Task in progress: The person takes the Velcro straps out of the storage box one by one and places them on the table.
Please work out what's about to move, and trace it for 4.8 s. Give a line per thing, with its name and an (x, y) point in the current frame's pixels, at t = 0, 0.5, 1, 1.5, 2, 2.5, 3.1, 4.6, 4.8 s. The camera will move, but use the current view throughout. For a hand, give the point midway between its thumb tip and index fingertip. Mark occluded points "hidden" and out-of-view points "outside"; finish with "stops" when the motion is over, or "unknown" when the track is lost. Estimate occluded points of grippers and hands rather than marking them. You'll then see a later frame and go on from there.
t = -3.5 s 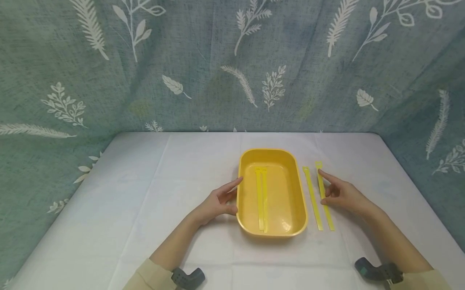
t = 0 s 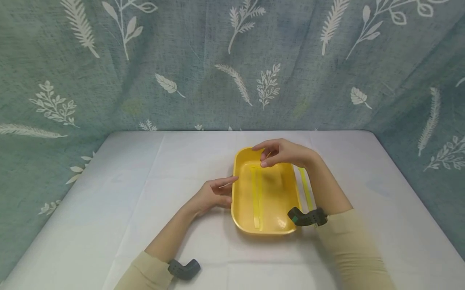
yellow Velcro strap: (255, 197) (255, 197) (255, 197) (250, 196) (249, 196) (249, 195) (246, 184) (247, 166) (247, 166)
right hand: (249, 157) (241, 167) (245, 174) (241, 174) (239, 174) (238, 175) (235, 168) (237, 149) (237, 149)

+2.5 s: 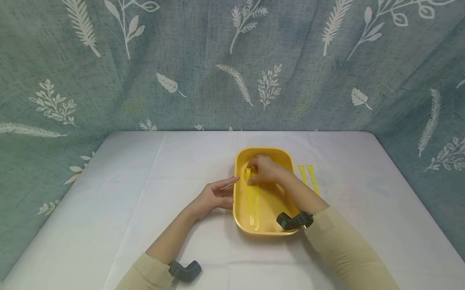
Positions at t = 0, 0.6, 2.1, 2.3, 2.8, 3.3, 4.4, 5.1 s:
yellow Velcro strap: (251, 195) (247, 184) (249, 166) (249, 166) (249, 163) (264, 157) (294, 156) (323, 160)
right hand: (239, 175) (237, 169) (238, 149) (239, 149) (240, 149) (254, 142) (283, 142) (309, 146)

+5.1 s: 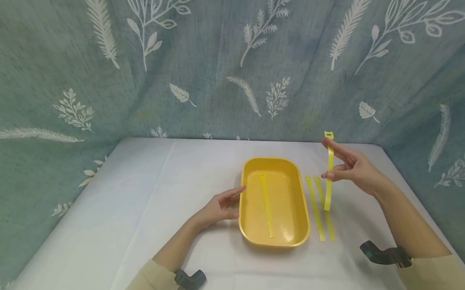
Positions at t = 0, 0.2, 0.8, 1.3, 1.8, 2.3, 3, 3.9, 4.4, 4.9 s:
yellow Velcro strap: (330, 171) (336, 173) (344, 192) (342, 202) (340, 207) (337, 207) stops
right hand: (316, 156) (322, 159) (328, 177) (323, 188) (323, 192) (322, 193) (321, 194) (321, 199) (319, 195) (317, 187)

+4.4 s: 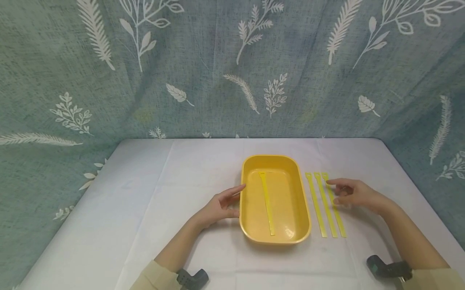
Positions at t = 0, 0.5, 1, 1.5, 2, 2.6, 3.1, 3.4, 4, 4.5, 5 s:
yellow Velcro strap: (267, 203) (267, 203) (267, 203) (267, 203) (267, 203) (267, 203) (267, 203) (267, 204) (265, 206) (264, 203) (261, 196)
right hand: (320, 192) (316, 183) (305, 173) (289, 165) (269, 166) (253, 174) (253, 178) (251, 179) (245, 185) (246, 184) (243, 173)

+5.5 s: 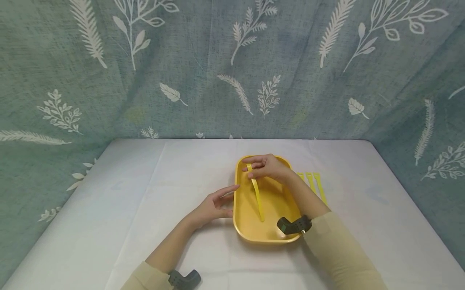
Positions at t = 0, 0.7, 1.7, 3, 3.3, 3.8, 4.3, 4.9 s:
yellow Velcro strap: (256, 191) (252, 174) (263, 167) (309, 169) (320, 177) (332, 186) (339, 199) (336, 203)
right hand: (237, 168) (239, 159) (252, 152) (296, 154) (307, 161) (317, 172) (322, 185) (321, 190)

